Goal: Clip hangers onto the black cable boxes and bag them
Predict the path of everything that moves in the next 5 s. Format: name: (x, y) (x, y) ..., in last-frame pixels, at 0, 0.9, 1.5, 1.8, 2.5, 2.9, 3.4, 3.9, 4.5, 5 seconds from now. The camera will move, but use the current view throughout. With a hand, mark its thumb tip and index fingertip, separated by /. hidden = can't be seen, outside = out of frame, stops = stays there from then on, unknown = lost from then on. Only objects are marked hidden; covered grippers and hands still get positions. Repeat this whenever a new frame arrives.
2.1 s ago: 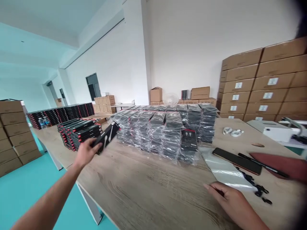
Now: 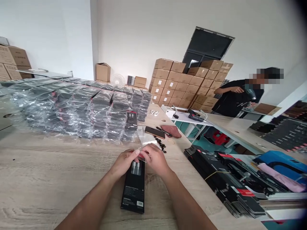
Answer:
black cable box: (134, 182) (133, 183) (132, 179) (130, 177) (129, 186) (133, 184) (132, 179) (135, 175) (139, 162) (141, 161)
clear plastic bag: (141, 141) (144, 144) (141, 145) (143, 144) (140, 149) (141, 148) (142, 146) (142, 143) (145, 137) (143, 149)
left hand: (138, 151)/(139, 162) (143, 158)/(144, 159) (141, 156)/(137, 161) (138, 154)/(136, 158) (140, 162)/(134, 149) (142, 162)/(136, 151) (139, 156)/(138, 151) (137, 153)/(139, 150) (138, 146)/(133, 141) (131, 175)/(133, 166)
right hand: (142, 149)/(143, 153) (150, 145)/(152, 139) (147, 153)/(145, 153) (149, 152)/(147, 151) (145, 152)/(143, 153) (144, 149)/(143, 155) (150, 151)/(148, 151) (151, 154)/(150, 156) (152, 145)/(155, 144) (146, 167)/(141, 156)

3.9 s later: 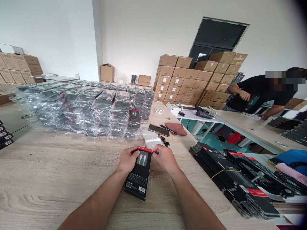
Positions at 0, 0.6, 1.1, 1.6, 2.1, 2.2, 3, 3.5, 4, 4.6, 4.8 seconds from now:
black cable box: (139, 172) (142, 159) (144, 158) (144, 156) (157, 144) (156, 132) (135, 113) stops
black cable box: hidden hidden hidden hidden hidden hidden hidden (1, 131) (134, 174) (131, 171) (132, 177)
clear plastic bag: (146, 142) (148, 135) (146, 147) (145, 153) (155, 152) (154, 140) (135, 115) stops
left hand: (140, 151)/(143, 148) (140, 143)/(135, 139) (135, 172)/(137, 163) (142, 166)/(142, 158) (155, 159)/(154, 162) (156, 145)/(155, 148) (27, 123)/(23, 119) outside (136, 146)/(147, 154) (136, 148)/(138, 145) (139, 155)/(137, 149)
right hand: (155, 153)/(153, 154) (154, 142)/(157, 142) (148, 164)/(144, 153) (150, 154)/(146, 146) (166, 137)/(161, 136) (168, 136)/(161, 136) (147, 148)/(149, 154) (142, 152)/(145, 157) (147, 153)/(143, 144) (152, 142)/(154, 144) (152, 141)/(154, 143)

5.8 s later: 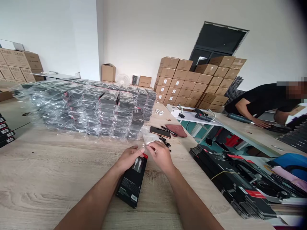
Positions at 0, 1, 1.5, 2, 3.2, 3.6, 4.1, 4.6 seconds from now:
black cable box: (132, 180) (133, 180) (132, 177) (134, 180) (134, 180) (135, 174) (136, 173) (140, 165)
clear plastic bag: (146, 139) (144, 145) (146, 142) (151, 140) (145, 146) (146, 142) (146, 140) (145, 136)
left hand: (144, 152)/(143, 156) (144, 153)/(143, 155) (143, 152)/(142, 154) (141, 154)/(139, 147) (143, 157)/(136, 147) (142, 154)/(139, 150) (141, 151)/(139, 146) (140, 146)/(137, 144)
right hand: (148, 146)/(148, 149) (145, 157)/(147, 156) (152, 152)/(150, 150) (166, 143)/(164, 142) (148, 151)/(148, 155) (151, 151)/(147, 152) (153, 153)/(152, 155) (154, 145)/(153, 149)

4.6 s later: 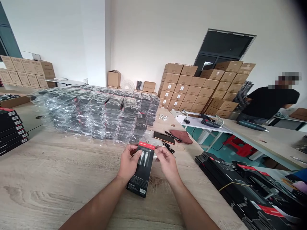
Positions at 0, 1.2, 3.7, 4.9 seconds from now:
black cable box: (141, 169) (151, 153) (143, 120) (143, 120)
clear plastic bag: (148, 141) (150, 154) (143, 122) (143, 122)
left hand: (143, 150)/(139, 149) (145, 168)/(144, 159) (147, 151)/(155, 160) (146, 157)/(147, 162)
right hand: (156, 150)/(156, 154) (158, 152)/(156, 149) (153, 158)/(149, 151) (165, 134)/(165, 138)

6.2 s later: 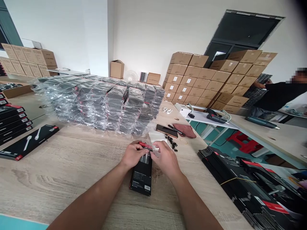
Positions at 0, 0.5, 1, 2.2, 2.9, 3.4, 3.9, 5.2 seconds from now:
black cable box: (142, 171) (144, 171) (141, 179) (144, 168) (151, 153) (152, 152) (164, 146) (146, 108)
black cable box: (30, 142) (30, 142) (30, 142) (30, 142) (30, 142) (30, 142) (30, 142) (21, 144)
clear plastic bag: (150, 143) (151, 143) (153, 146) (153, 138) (158, 134) (153, 149) (161, 151) (146, 112)
left hand: (149, 149)/(145, 154) (148, 150)/(147, 151) (149, 160)/(146, 148) (146, 149)/(150, 146) (149, 147)/(146, 140) (147, 163)/(147, 152) unknown
right hand: (156, 150)/(155, 147) (160, 148)/(158, 148) (158, 146)/(156, 148) (160, 150)/(159, 152) (160, 150)/(162, 143) (154, 161)/(150, 151) (172, 141)/(169, 137) (167, 140)/(165, 140)

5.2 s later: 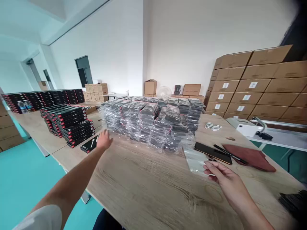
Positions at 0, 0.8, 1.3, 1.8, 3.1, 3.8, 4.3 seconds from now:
black cable box: (177, 125) (183, 124) (171, 116) hidden (174, 116) stops
black cable box: (92, 143) (155, 171) (148, 165) (147, 164) (156, 167) (157, 185) (170, 187)
clear plastic bag: (178, 128) (182, 127) (171, 118) hidden (174, 119) stops
clear plastic bag: hidden hidden hidden hidden (195, 160) (204, 148) (191, 157)
left hand: (117, 137)/(114, 133) (160, 156)/(167, 171) (160, 155)/(166, 169) (160, 154)/(166, 167) (164, 158)/(174, 168) (169, 176)/(175, 166) (186, 170)/(186, 177)
right hand: (208, 163)/(206, 163) (197, 125)/(194, 121) (176, 111)/(175, 116) unknown

